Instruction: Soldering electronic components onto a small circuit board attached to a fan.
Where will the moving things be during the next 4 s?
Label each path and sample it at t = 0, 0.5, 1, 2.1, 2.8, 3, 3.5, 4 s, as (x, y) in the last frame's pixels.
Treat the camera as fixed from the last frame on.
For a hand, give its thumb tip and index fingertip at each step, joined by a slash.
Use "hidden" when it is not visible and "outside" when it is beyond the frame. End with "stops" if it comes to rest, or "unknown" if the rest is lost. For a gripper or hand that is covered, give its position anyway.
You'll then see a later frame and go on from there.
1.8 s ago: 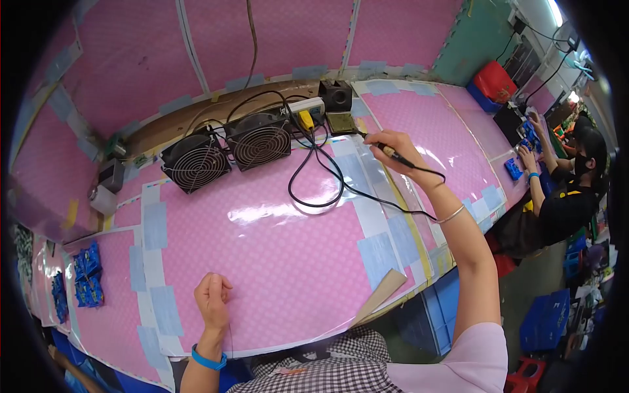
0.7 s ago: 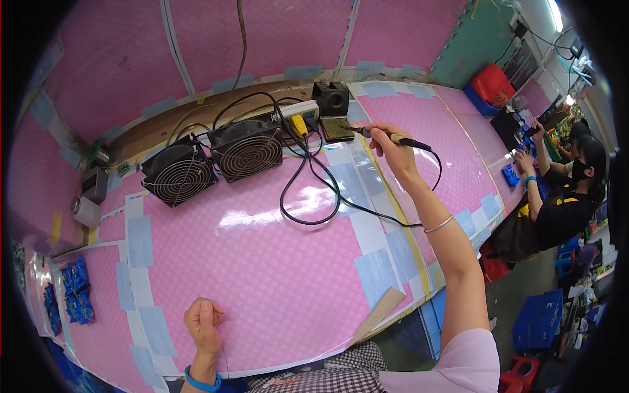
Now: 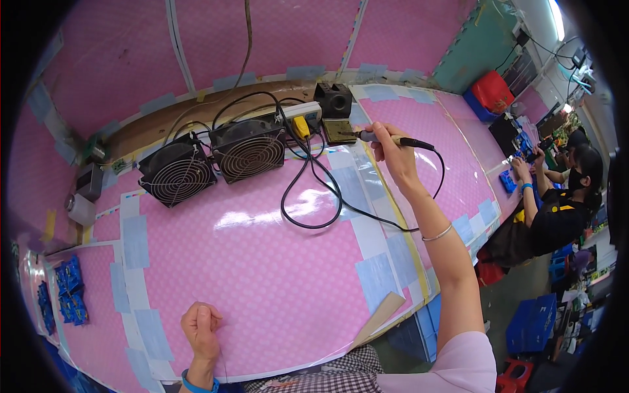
right hand: (375, 125)/(365, 132) (378, 124)/(368, 129) (377, 122)/(368, 127) (383, 118)/(375, 123) (381, 121)/(372, 124) (379, 136)/(371, 138) (374, 142)/(373, 141) (393, 130)/(381, 135)

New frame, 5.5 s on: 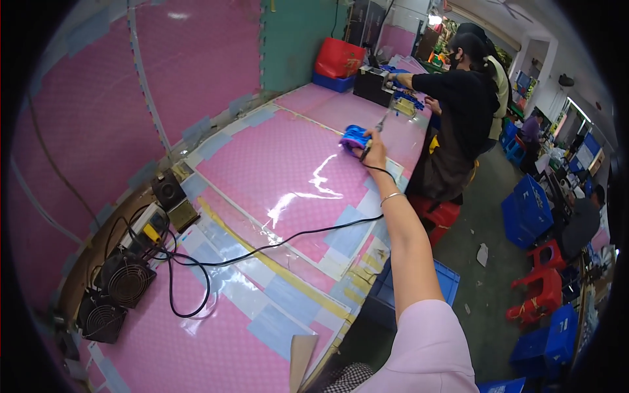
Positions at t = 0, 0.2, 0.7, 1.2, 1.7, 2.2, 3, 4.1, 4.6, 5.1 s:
soldering iron with black cord: (374, 136) (314, 175) (237, 346) (235, 297) (251, 370) (267, 373) (263, 370) (267, 361) stops
blue housing with circuit board: (352, 145) (288, 192) outside outside outside stops
blue housing with small speaker: (356, 134) (284, 177) (214, 372) (201, 331) (208, 341) (205, 382) stops
left hand: outside outside outside (231, 389)/outside outside outside outside outside (212, 389)/(206, 385) (210, 392)/(203, 389)
right hand: (353, 151)/(365, 135) (296, 205)/(307, 176) (236, 376)/(230, 349) (211, 313)/(232, 297) (229, 361)/(226, 362) outside/(238, 363) (254, 374)/(244, 366) (259, 367)/(250, 359) stops

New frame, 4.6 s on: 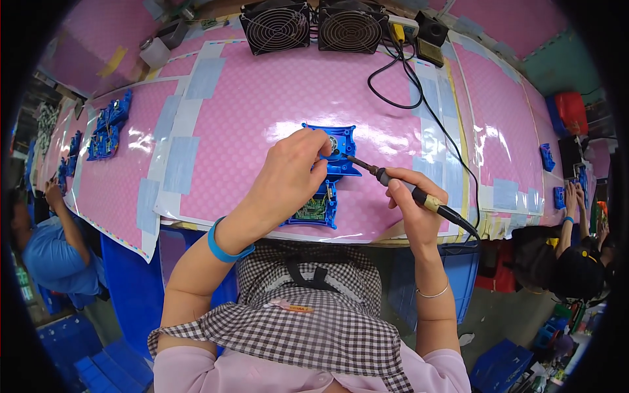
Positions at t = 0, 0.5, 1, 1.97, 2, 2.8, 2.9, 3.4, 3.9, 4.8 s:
soldering iron with black cord: (405, 188) (402, 189) (391, 188) (402, 201) (399, 201) (402, 194) (401, 193) (400, 190) (404, 193) (412, 191)
thin solder wire: (329, 159) (327, 158) (313, 159) (289, 160) (288, 161) (333, 165) stops
left hand: (319, 161)/(322, 152) (317, 161)/(316, 151) (297, 151)/(289, 150) (293, 154)/(292, 153) (291, 157)/(289, 155) (328, 165)/(328, 158) (327, 165)/(328, 158) (326, 163)/(326, 155) (326, 162)/(325, 155) (321, 158)/(322, 154)
right hand: (393, 183)/(389, 170) (392, 186)/(389, 173) (371, 181)/(367, 167) (383, 192)/(382, 179) (380, 192)/(380, 179) (389, 188)/(388, 176) (389, 187)/(388, 175) (387, 184)/(387, 172) (393, 188)/(392, 176) (406, 189)/(407, 174)

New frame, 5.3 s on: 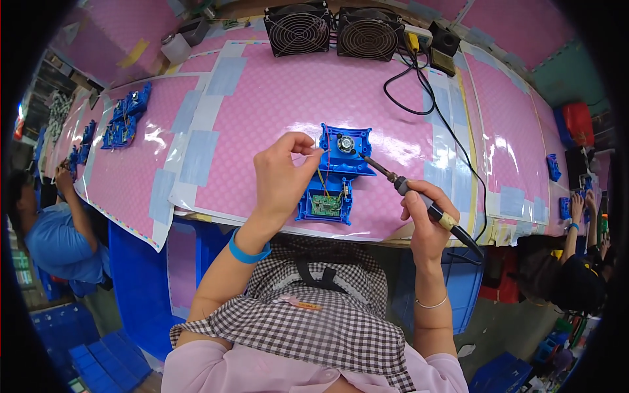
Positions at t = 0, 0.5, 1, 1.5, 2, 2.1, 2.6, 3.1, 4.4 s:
soldering iron with black cord: (419, 197) (406, 194) (410, 193) (405, 194) (418, 193) (421, 194) (445, 207) (464, 190) (490, 188)
thin solder wire: (316, 150) (335, 161) (337, 159) (336, 158) (337, 159) (338, 159) (340, 159) hidden hidden
blue housing with circuit board: (325, 201) (325, 201) (325, 201) (325, 201) (325, 201) (325, 201) (325, 201) (273, 175) hidden
left hand: (317, 151)/(310, 144) (335, 158)/(333, 152) (335, 159)/(334, 152) (336, 158)/(334, 152) (335, 158)/(333, 152) (335, 157)/(334, 151) (338, 158)/(334, 152) (316, 175)/(310, 174) (306, 129)/(304, 138)
right hand: (410, 194)/(410, 183) (392, 188)/(392, 177) (395, 186)/(394, 175) (392, 188)/(391, 177) (408, 187)/(407, 176) (413, 189)/(412, 177) (443, 206)/(443, 192) (467, 193)/(465, 174) (490, 165)/(484, 161)

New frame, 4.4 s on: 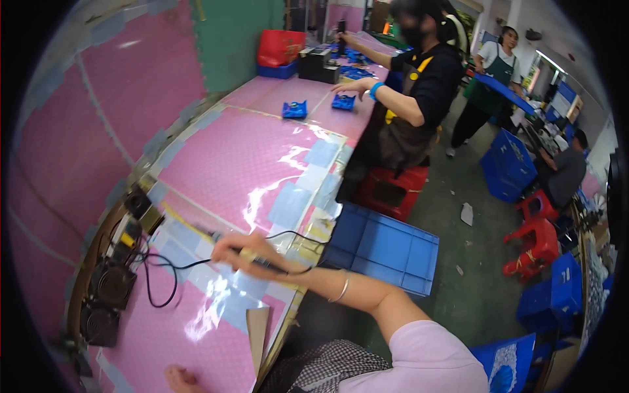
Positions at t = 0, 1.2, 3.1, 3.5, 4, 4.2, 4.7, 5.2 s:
soldering iron with black cord: (246, 255) (235, 298) (189, 285) (220, 319) (217, 338) (223, 329) (228, 335) (233, 334)
blue housing with circuit board: (343, 101) (343, 101) (343, 101) (210, 389) stops
blue housing with small speaker: (294, 110) (294, 110) (187, 312) (190, 315) (182, 359) stops
left hand: (172, 367)/(179, 370) (157, 365)/(164, 365) (202, 367)/(202, 371) (211, 390)/outside outside outside outside outside
right hand: (221, 253)/(218, 255) (221, 305)/(220, 305) (175, 297)/(173, 287) (216, 327)/(210, 326) (206, 348)/(204, 340) (216, 332)/(205, 317) (219, 341)/(212, 335) (222, 342)/(215, 333)

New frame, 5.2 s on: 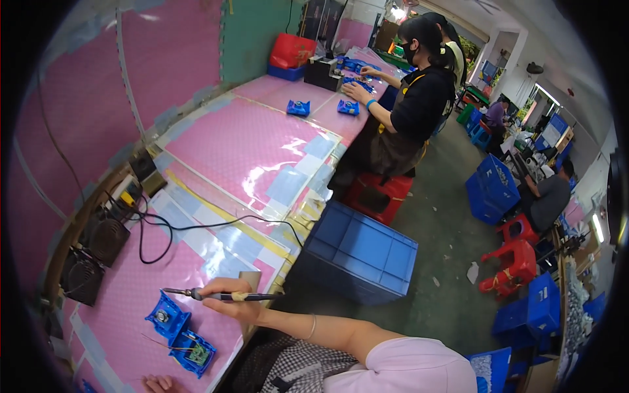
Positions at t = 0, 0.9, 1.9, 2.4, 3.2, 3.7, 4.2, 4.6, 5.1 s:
soldering iron with black cord: (218, 296) (218, 301) (210, 296) (213, 286) (214, 287) (215, 284) (224, 265) (207, 269) (212, 283)
thin solder wire: hidden (163, 338) (160, 332) (169, 322) (158, 341) (160, 331) (163, 329) (166, 328) (169, 327)
left hand: (145, 381)/(146, 376) (162, 350)/(157, 343) (162, 337)/(158, 331) (170, 325)/(165, 318) (159, 341)/(153, 341) (161, 327)/(153, 328) (174, 315)/(170, 313) (182, 305)/(182, 304) (173, 326)/(169, 321)
right hand: (206, 304)/(200, 293) (209, 303)/(203, 297) (201, 298)/(195, 291) (201, 289)/(197, 283) (204, 289)/(199, 283) (203, 287)/(199, 282) (213, 270)/(211, 266) (207, 275)/(204, 268) (206, 286)/(200, 279)

